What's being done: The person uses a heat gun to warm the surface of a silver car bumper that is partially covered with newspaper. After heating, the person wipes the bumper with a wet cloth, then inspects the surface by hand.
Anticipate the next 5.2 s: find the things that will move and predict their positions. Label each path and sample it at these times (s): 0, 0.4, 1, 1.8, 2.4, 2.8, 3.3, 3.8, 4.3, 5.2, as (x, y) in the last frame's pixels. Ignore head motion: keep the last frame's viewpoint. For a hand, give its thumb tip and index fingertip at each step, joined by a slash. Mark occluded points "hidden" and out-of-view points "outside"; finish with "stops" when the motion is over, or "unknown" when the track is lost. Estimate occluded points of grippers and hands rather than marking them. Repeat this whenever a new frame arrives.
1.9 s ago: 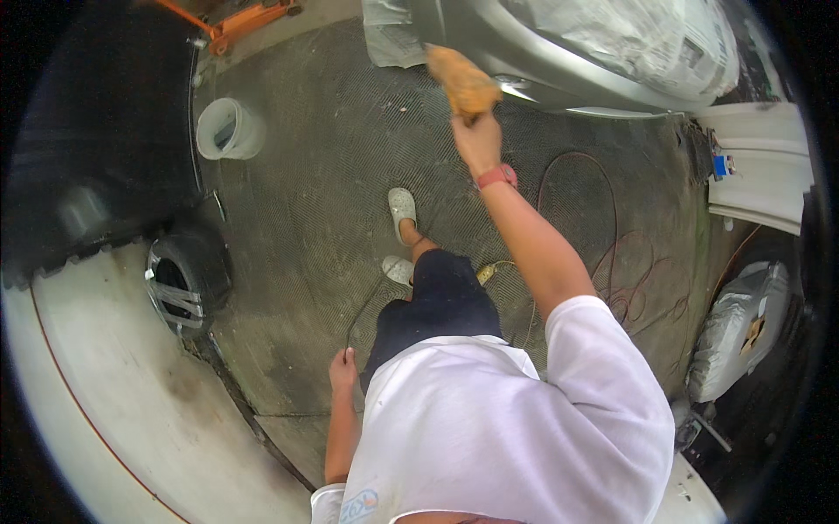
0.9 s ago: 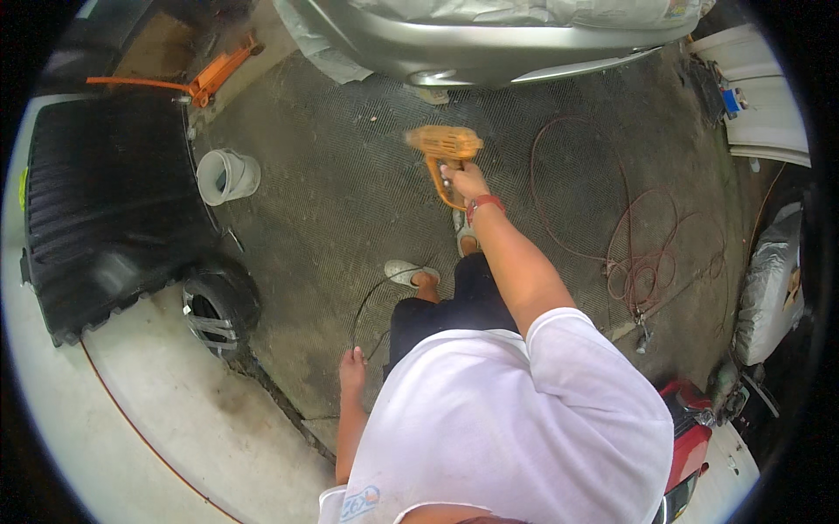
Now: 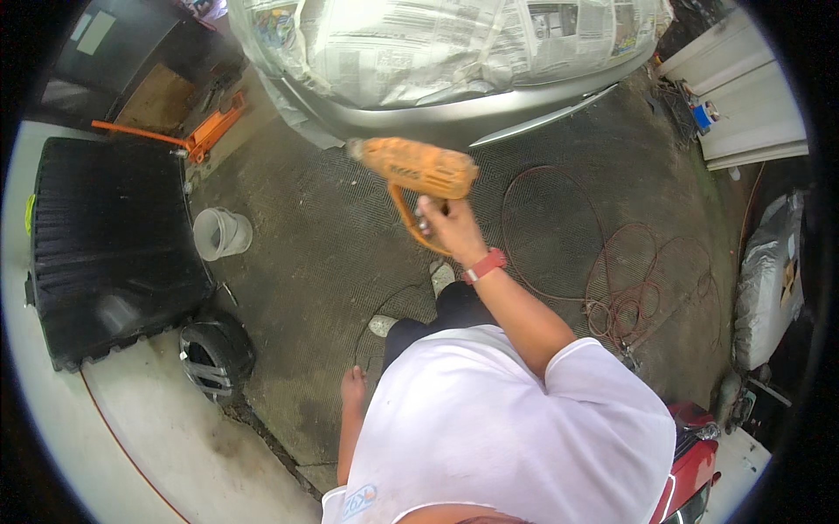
orange heat gun: (417, 168) (604, 135) (524, 194) (245, 128) (283, 182) (244, 108) (288, 188) (261, 117) (303, 194) (296, 203)
black power cord: (361, 334) (377, 340) (353, 348) hidden hidden hidden (255, 320) (247, 300) (252, 293) (249, 311)
left hand: (357, 365)/(361, 372) (371, 353)/(370, 358) (349, 365)/(353, 372) (287, 368)/(297, 373) (275, 350)/(285, 357) (255, 321)/(264, 327) (234, 337)/(242, 344) (230, 310)/(239, 317) (240, 314)/(247, 320) (233, 329)/(240, 335)
right hand: (424, 200)/(422, 196) (592, 148)/(590, 147) (503, 211)/(509, 204) (265, 165)/(264, 131) (293, 195)/(296, 175) (255, 139)/(253, 116) (295, 198)/(302, 182) (267, 146)/(267, 125) (307, 207)/(317, 195) (297, 217)/(309, 203)

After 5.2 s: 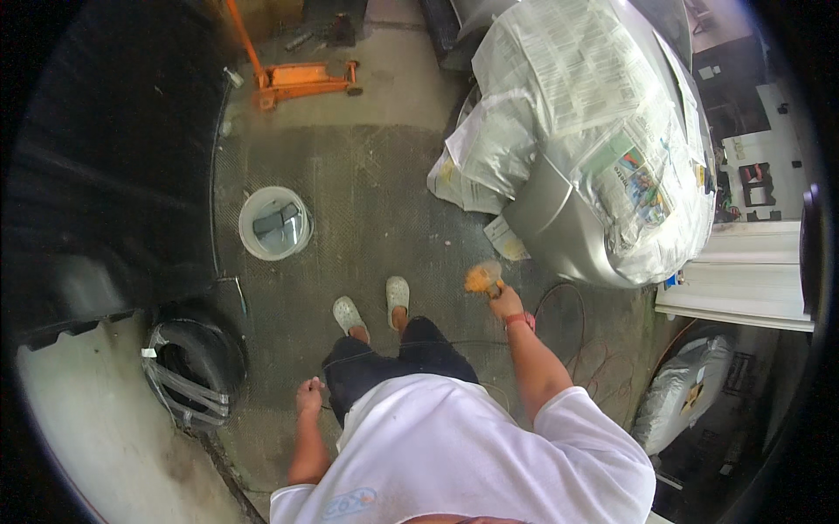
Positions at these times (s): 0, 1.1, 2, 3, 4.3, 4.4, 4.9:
orange heat gun: (484, 278) (511, 279) (579, 341) (646, 315) (615, 310) (599, 314) (547, 324)
black power cord: (343, 360) (332, 368) (434, 310) (512, 293) (555, 375) (545, 385) (490, 402)
left hand: (316, 378)/(318, 385) (296, 385)/(300, 397) (417, 323)/(400, 326) (508, 300)/(493, 295) (560, 388)/(549, 394) (550, 395)/(537, 401) (491, 430)/(481, 436)
right hand: (490, 296)/(496, 284) (500, 292)/(513, 291) (572, 337)/(566, 336) (641, 322)/(635, 319) (611, 313)/(609, 312) (596, 319)/(597, 315) (550, 338)/(548, 325)

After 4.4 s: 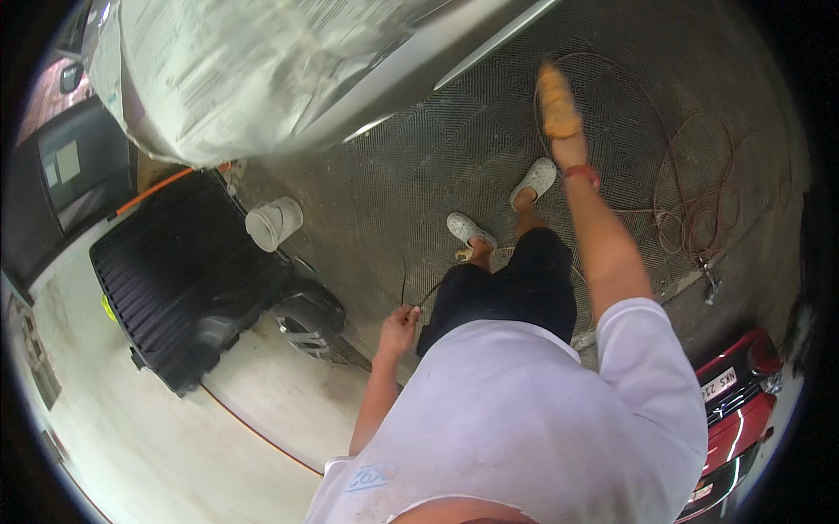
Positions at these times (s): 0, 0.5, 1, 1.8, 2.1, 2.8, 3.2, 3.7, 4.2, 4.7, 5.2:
orange heat gun: (557, 102) (377, 212) (454, 165) (487, 165) (346, 230) (404, 282) (450, 257) (318, 282) (266, 237) (226, 204) (225, 185)
black power cord: (430, 288) (400, 308) (406, 318) (418, 308) hidden hidden hidden (358, 234) (322, 248) (264, 230) (265, 236)
left hand: (418, 308)/(414, 314) (393, 342)/(398, 346) (399, 350)/(405, 354) (415, 335)/(411, 334) (370, 300)/(357, 272) (427, 307)/(421, 295) (463, 290)/(450, 269) (342, 293)/(342, 289) (279, 252)/(281, 241) (240, 212)/(241, 204) (238, 199)/(242, 191)
right hand: (551, 118)/(561, 104) (392, 227)/(394, 206) (439, 185)/(452, 172) (462, 198)/(485, 180) (363, 269)/(358, 245) (424, 126)/(377, 102) (537, 7)/outside (393, 111)/(416, 58) (424, 223)/(421, 190) (566, 275)/(584, 258) (518, 275)/(541, 252)

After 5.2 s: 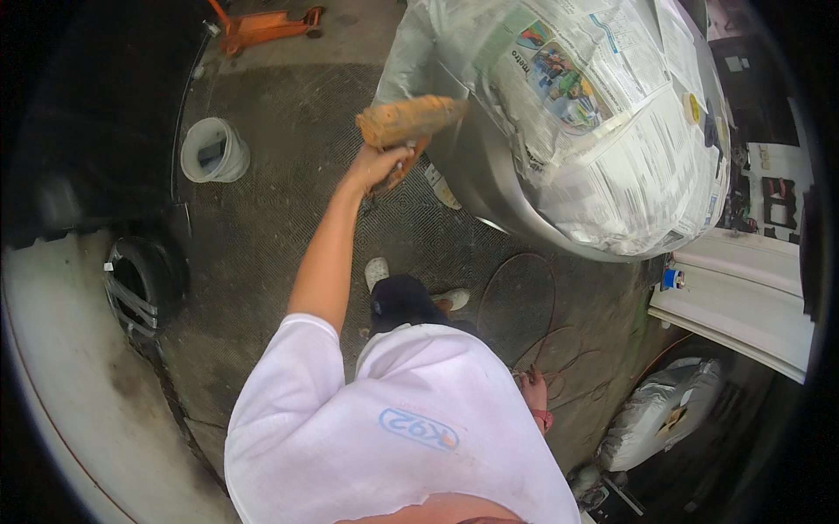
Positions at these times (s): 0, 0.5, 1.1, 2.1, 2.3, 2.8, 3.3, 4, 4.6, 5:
orange heat gun: (409, 121) (360, 130) (393, 209) (451, 234) (424, 164) (396, 129) (472, 249) (571, 303) (615, 305) (527, 292)
black power cord: (368, 206) (387, 221) (336, 232) (364, 216) hidden hidden hidden hidden (567, 374) (521, 336)
left hand: (410, 152)/(404, 145) (376, 143)/(375, 150) (404, 227)/(398, 230) (434, 261)/(431, 236) (422, 195)/(415, 171) (409, 160)/(394, 140) (469, 276)/(463, 253) (559, 331)/(555, 313) (607, 320)/(606, 305) (524, 316)/(511, 304)
right hand: (521, 374)/(531, 365) (525, 391)/(532, 383) (536, 404)/(544, 395) (521, 397)/(529, 385) (520, 392)/(529, 380) (508, 403)/(518, 392) (510, 396)/(520, 386) (466, 442)/(467, 442) (499, 440)/(497, 438) (516, 431)/(513, 428)

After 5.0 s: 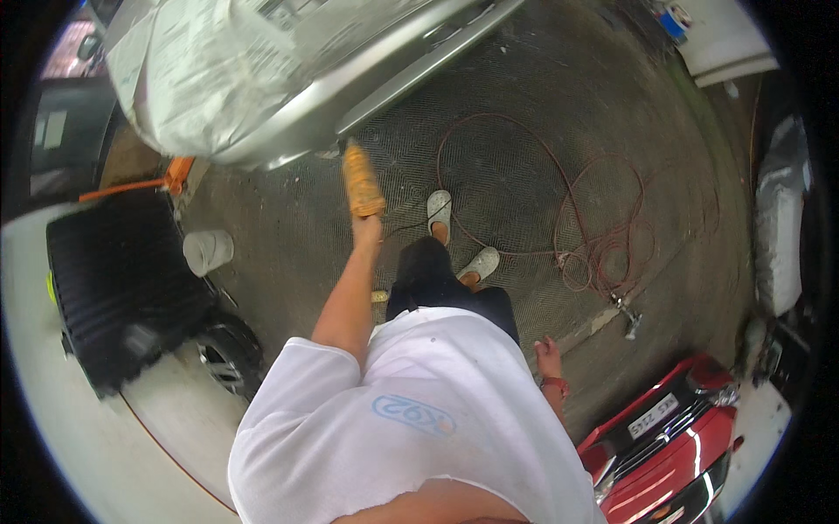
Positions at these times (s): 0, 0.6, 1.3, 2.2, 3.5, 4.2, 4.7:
orange heat gun: (362, 181) (358, 212) (272, 221) (287, 215) (219, 216) (251, 218) (214, 214)
black power cord: (409, 225) (379, 227) (348, 229) (339, 230) (284, 245) (294, 200) (281, 217)
left hand: (373, 206)/(363, 203) (377, 229)/(369, 225) (287, 224)/(286, 226) (301, 218)/(297, 217) (232, 221)/(235, 220) (258, 213)/(260, 213) (221, 204)/(225, 205)
right hand: (538, 343)/(543, 339) (592, 324)/(601, 314) (526, 352)/(537, 337) (492, 335)/(506, 314) (495, 330)/(505, 308) (493, 330)/(507, 309) (487, 324)/(501, 301)

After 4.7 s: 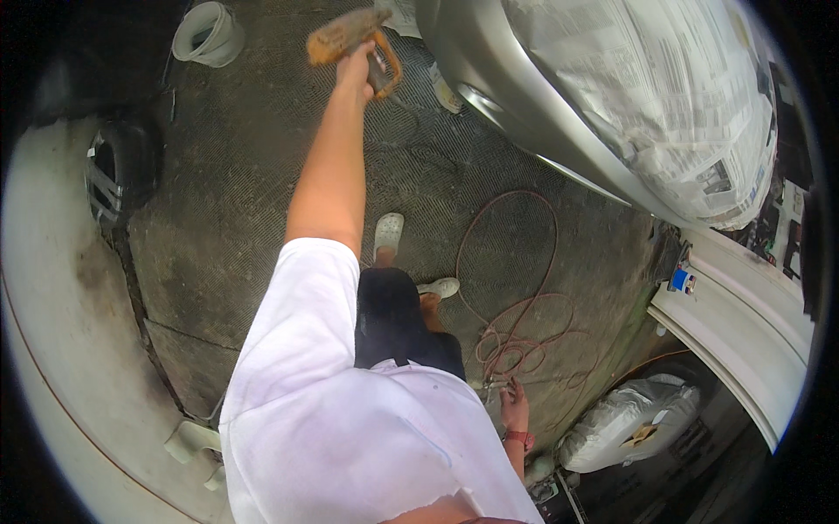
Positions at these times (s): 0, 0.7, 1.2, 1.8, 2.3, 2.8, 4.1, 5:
orange heat gun: (345, 37) (344, 101) (360, 196) (318, 27) (352, 119) (381, 106) (455, 187) (616, 275)
black power cord: (422, 147) (409, 118) (405, 133) (398, 155) (436, 152) (437, 218) (487, 267) hidden
left hand: (370, 41)/(372, 47) (360, 120)/(359, 127) (361, 229)/(360, 223) (352, 50)/(350, 54) (374, 128)/(372, 131) (409, 143)/(406, 137) (478, 218)/(461, 205) (601, 285)/(603, 268)
right hand: (502, 390)/(514, 377) (509, 287)/(503, 282) (494, 132)/(461, 141) (528, 294)/(514, 301) (519, 325)/(511, 329) (515, 317)/(510, 319) (521, 378)/(518, 375) (531, 376)/(528, 372)

